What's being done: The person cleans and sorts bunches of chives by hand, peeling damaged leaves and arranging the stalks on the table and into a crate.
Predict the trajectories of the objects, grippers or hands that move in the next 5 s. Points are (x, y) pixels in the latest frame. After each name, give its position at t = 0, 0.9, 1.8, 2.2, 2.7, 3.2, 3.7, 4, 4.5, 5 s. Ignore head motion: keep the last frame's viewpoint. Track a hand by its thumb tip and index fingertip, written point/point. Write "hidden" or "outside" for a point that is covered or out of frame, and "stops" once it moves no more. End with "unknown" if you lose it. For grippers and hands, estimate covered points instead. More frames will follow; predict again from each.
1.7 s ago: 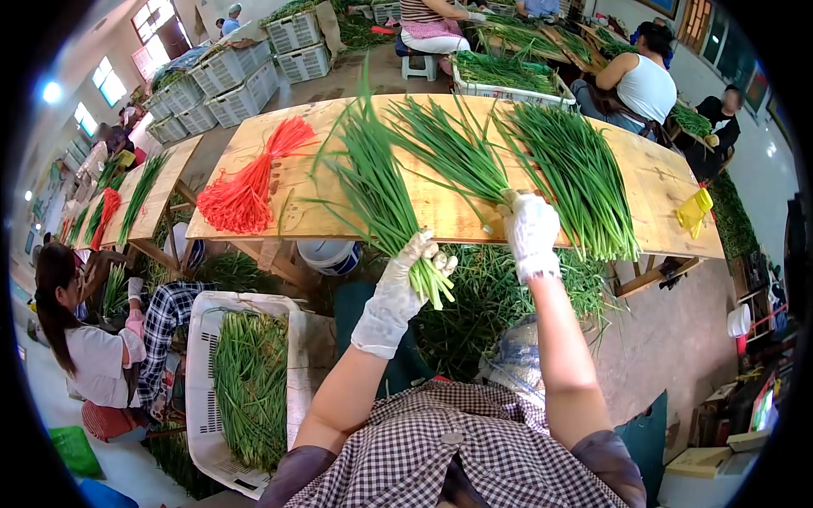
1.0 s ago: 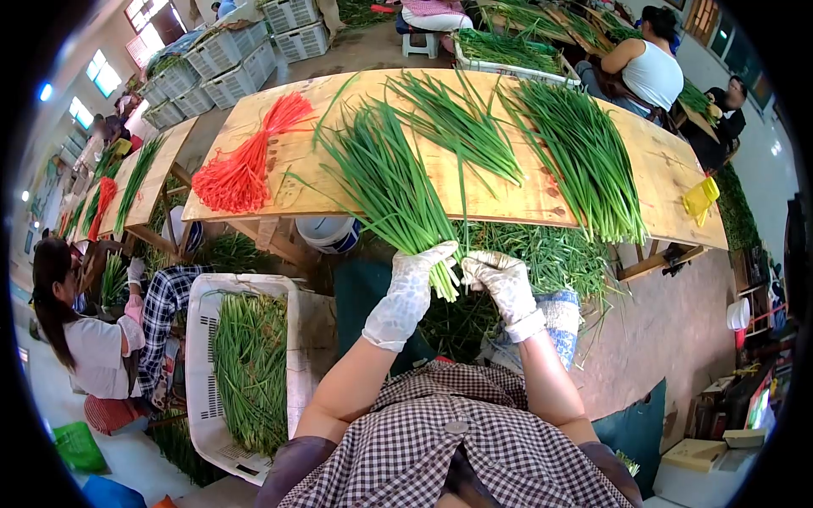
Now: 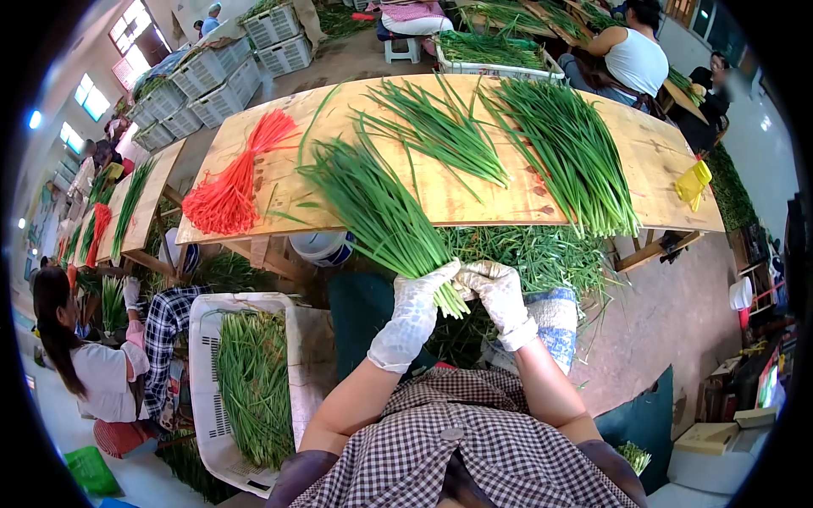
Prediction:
bunch of trimmed green chives: (384, 218) (351, 216) (381, 213) (333, 200) (362, 211) (349, 213) (356, 207) (371, 207) (351, 208) (351, 204)
left hand: (454, 265)/(441, 254) (414, 246)/(407, 238) (437, 266)/(431, 250) (392, 237)/(390, 216) (419, 244)/(417, 233) (404, 241)/(398, 230) (408, 239)/(407, 229) (429, 247)/(423, 239) (409, 250)/(402, 230) (405, 250)/(402, 231)
right hand: (464, 272)/(459, 269) (473, 248)/(470, 245) (451, 272)/(452, 265) (476, 283)/(486, 280) (464, 256)/(447, 259) (468, 293)/(472, 288) (498, 179)/(507, 183) (450, 279)/(452, 270) (469, 280)/(467, 277) (496, 180)/(502, 178)

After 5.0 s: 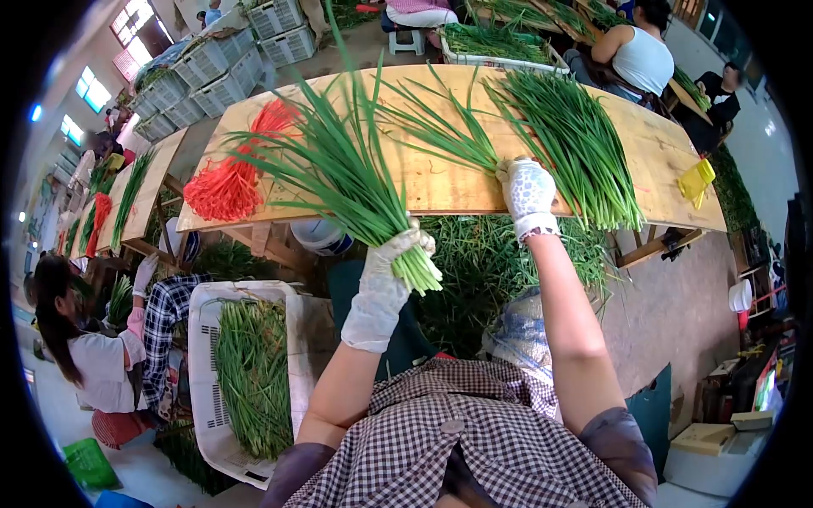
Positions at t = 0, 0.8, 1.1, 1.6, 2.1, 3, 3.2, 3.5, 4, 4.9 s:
bunch of trimmed green chives: (356, 188) (368, 196) (340, 199) (365, 206) (334, 185) (358, 194) (354, 192) (360, 198) (370, 195) (351, 162)
left hand: (410, 235)/(407, 216) (426, 243)/(419, 233) (405, 233)/(400, 224) (422, 253)/(412, 238) (400, 234)/(394, 210) (411, 240)/(400, 227) (409, 238)/(402, 227) (416, 250)/(412, 235) (423, 249)/(424, 234) (419, 231)/(403, 203)
right hand: (501, 168)/(508, 167) (452, 253)/(446, 254) (465, 294)/(473, 286) (448, 259)/(443, 256) (485, 260)/(488, 251) (455, 278)/(458, 278) (459, 273)/(459, 267) (454, 255)/(449, 260) (448, 264)/(442, 270) (431, 288)/(436, 257)

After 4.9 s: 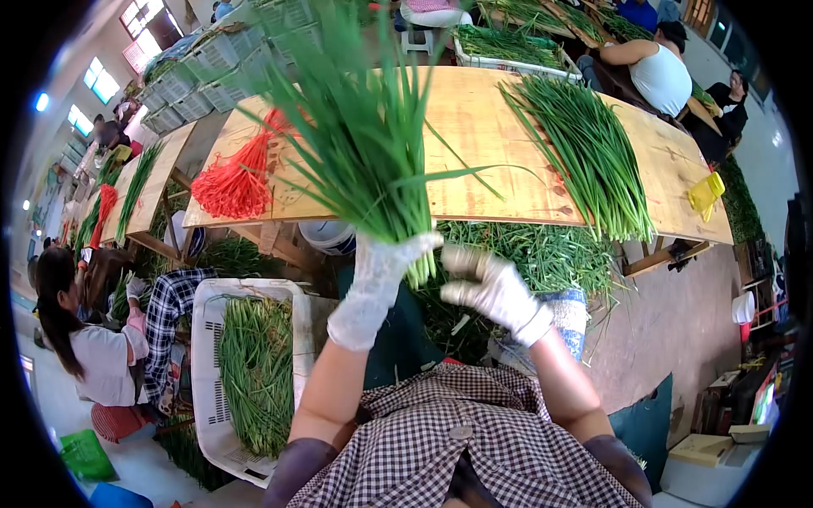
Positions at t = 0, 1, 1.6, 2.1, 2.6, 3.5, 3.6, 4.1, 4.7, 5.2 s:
bunch of trimmed green chives: (368, 165) (400, 172) (499, 185) (659, 105) (603, 149) hidden hidden hidden hidden hidden
bunch of chives with withered leaves: hidden hidden hidden hidden hidden hidden hidden (277, 368) (290, 353) (255, 364)
left hand: (436, 238)/(421, 210) (457, 212)/(466, 205) (468, 357)/(460, 308) (381, 316)/(375, 298) (419, 317)/(417, 301) (295, 380)/(278, 363) (316, 392)/(305, 375) (286, 367)/(279, 361) (299, 344)/(287, 338) (264, 371)/(258, 360)
right hand: (446, 296)/(451, 265) (472, 222)/(478, 190) (496, 268)/(485, 237) (669, 212)/(673, 188) (611, 177)/(634, 181) (346, 320)/(329, 287) (334, 369)/(301, 335) (392, 256)/(384, 235) (288, 340)/(271, 323) (258, 364)/(266, 334)

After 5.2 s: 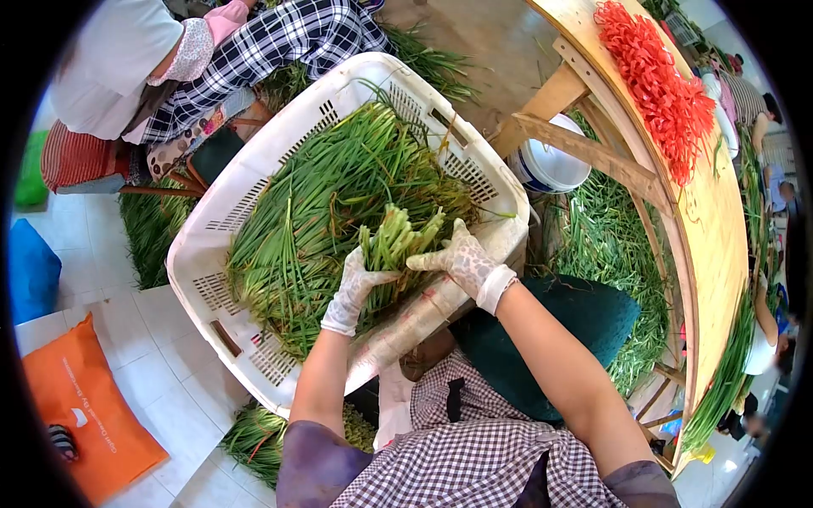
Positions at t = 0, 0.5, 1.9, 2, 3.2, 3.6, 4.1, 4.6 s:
bunch of chives with withered leaves: (391, 248) (399, 253) (738, 375) (736, 378) hidden hidden hidden hidden
left hand: (399, 271)/(395, 241) (425, 293)/(385, 241) (645, 393)/(656, 375) (657, 394)/(663, 377) unknown
right hand: (411, 263)/(443, 222) (391, 277)/(408, 209) (685, 431)/(699, 432) (690, 435)/(696, 443) unknown

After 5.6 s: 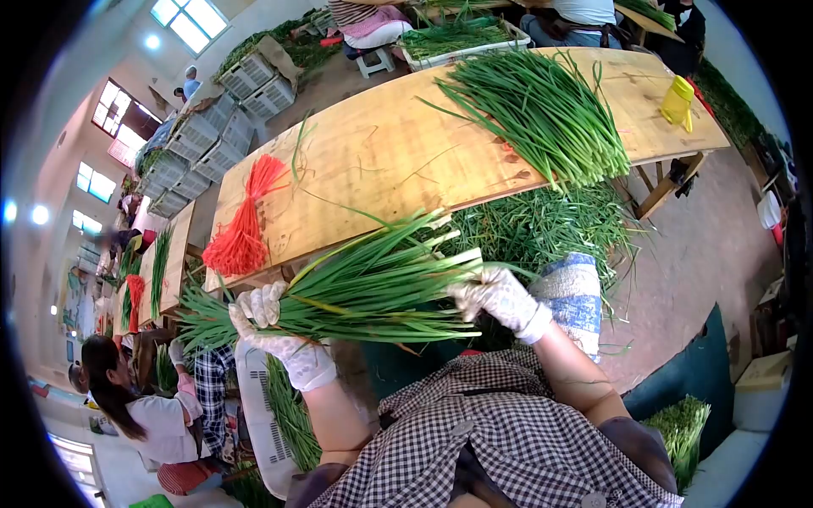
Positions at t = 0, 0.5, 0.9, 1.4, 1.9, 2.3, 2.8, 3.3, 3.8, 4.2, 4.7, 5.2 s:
bunch of chives with withered leaves: (346, 295) (342, 312) (327, 329) (330, 333) (345, 328) (335, 323) (320, 305) (269, 268) (265, 257) (282, 287) (278, 327) (248, 337)
left hand: (229, 303)/(250, 321) (242, 309)/(259, 325) (211, 355)/(232, 355) (214, 348)/(233, 351) (226, 324)/(244, 333) (225, 309)/(244, 321) (196, 301)/(215, 315) (148, 247)/(168, 262) (143, 213)/(159, 221) (174, 271)/(188, 276) (181, 346)/(196, 345) (149, 327)/(165, 327)
right hand: (460, 296)/(449, 289) (435, 288)/(445, 277) (490, 251)/(480, 246) (499, 233)/(502, 214) (455, 288)/(442, 275) (442, 306)/(446, 300) (469, 270)/(460, 250) (456, 251)/(433, 250) (441, 252)/(440, 228) (451, 234)/(447, 234) (411, 203)/(410, 209) (465, 214)/(444, 228)

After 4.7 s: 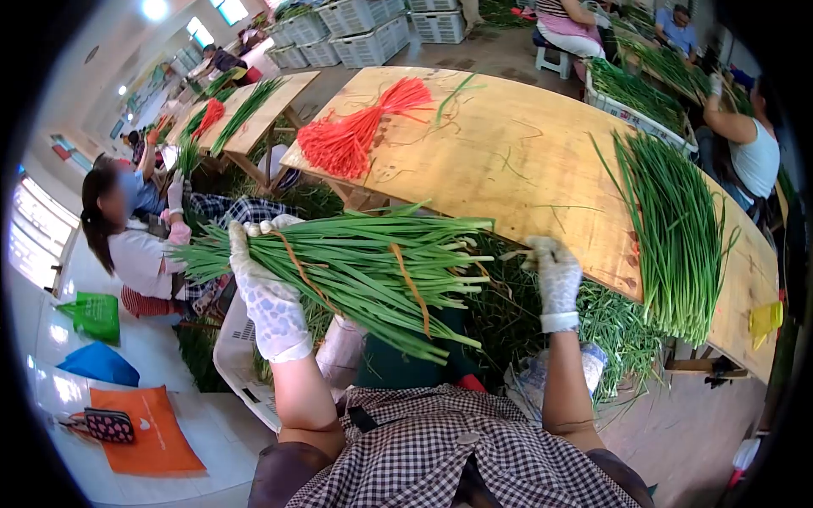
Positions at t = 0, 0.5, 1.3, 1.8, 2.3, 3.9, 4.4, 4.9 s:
bunch of chives with withered leaves: (346, 267) (316, 273) (351, 247) (351, 257) (377, 278) (403, 240) (383, 231) (379, 236)
left hand: (231, 224)/(248, 233) (208, 196)/(226, 207) (229, 186)/(241, 194) (224, 180)/(232, 194) (249, 180)/(260, 200) (276, 173)/(290, 149) (251, 174)/(266, 171) (253, 169)/(265, 166)
right hand: (538, 238)/(531, 241) (610, 340)/(584, 333) (559, 313)/(556, 308) (596, 333)/(593, 321) (489, 359)/(486, 342) (462, 316)/(457, 295) (499, 351)/(504, 332) (471, 375)/(452, 378)

